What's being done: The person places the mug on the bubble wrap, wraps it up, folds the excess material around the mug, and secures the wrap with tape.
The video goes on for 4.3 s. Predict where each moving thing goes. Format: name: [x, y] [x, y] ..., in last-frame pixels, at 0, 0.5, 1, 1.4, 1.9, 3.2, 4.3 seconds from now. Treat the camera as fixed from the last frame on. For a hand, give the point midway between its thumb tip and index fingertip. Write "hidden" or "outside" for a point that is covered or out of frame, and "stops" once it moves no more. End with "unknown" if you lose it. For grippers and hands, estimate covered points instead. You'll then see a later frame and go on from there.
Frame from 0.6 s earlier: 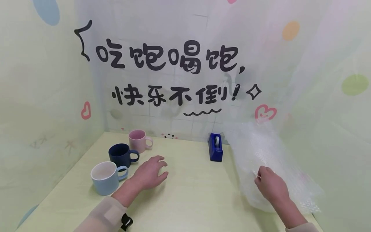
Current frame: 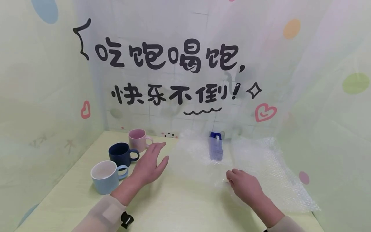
clear bubble wrap sheet: [198, 169] [183, 182] [183, 184] stops
left hand: [162, 150] [162, 179] [159, 184] [159, 185] [160, 184] [104, 164] [104, 168]
right hand: [224, 181] [208, 193] [206, 190] stops

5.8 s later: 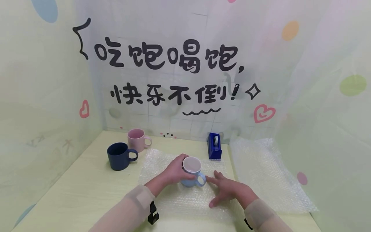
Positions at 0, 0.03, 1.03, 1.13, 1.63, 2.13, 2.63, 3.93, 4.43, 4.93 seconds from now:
clear bubble wrap sheet: [182, 189] [182, 189] [183, 190] [183, 191] [183, 190] [182, 190] [182, 190] [180, 188] [180, 187] [190, 191]
left hand: [188, 168] [188, 168] [189, 170] [189, 170] [188, 170] [189, 170] [189, 170] [152, 151] [151, 156] [183, 156]
right hand: [202, 190] [202, 190] [216, 165] [217, 164] [205, 160] [193, 166] [193, 168] [197, 170] stops

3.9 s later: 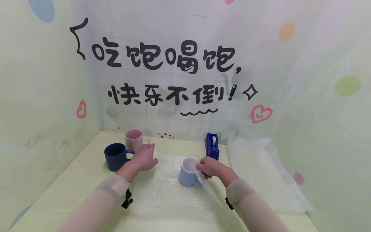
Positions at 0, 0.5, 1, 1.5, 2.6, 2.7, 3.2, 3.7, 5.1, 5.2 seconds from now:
clear bubble wrap sheet: [178, 188] [177, 188] [187, 191] [188, 192] [189, 193] [189, 193] [189, 193] [186, 195] [183, 179] [183, 178]
left hand: [150, 152] [149, 156] [180, 157] [181, 168] [178, 170] [178, 171] [178, 172] [178, 172] [175, 173] [175, 174]
right hand: [194, 170] [195, 170] [194, 170] [195, 170] [190, 164] [189, 163] [190, 164] [185, 187] [177, 167] [177, 165]

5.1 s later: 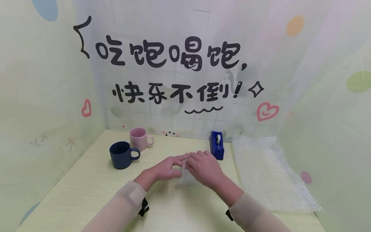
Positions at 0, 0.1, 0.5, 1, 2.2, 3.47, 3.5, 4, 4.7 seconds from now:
left hand: [180, 171] [179, 172] [184, 164] [181, 160] [184, 172] [178, 165] stops
right hand: [181, 166] [181, 164] [185, 159] [188, 173] [190, 167] [186, 174] [186, 174] [194, 186] [191, 175]

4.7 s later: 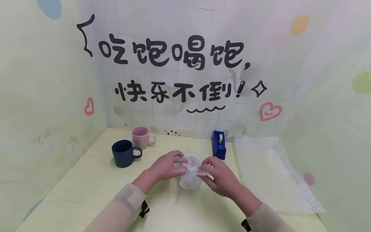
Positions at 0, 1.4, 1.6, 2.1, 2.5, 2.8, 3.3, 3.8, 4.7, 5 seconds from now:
right hand: [193, 174] [194, 166] [199, 168] [193, 165] [187, 174] [186, 173] [187, 173] [187, 173] [194, 158] [216, 144]

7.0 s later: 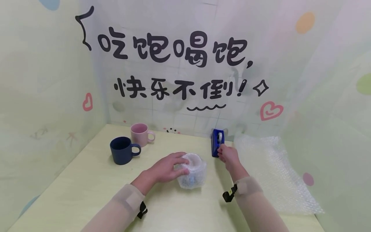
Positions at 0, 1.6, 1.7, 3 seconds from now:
right hand: [215, 149] [215, 176] unknown

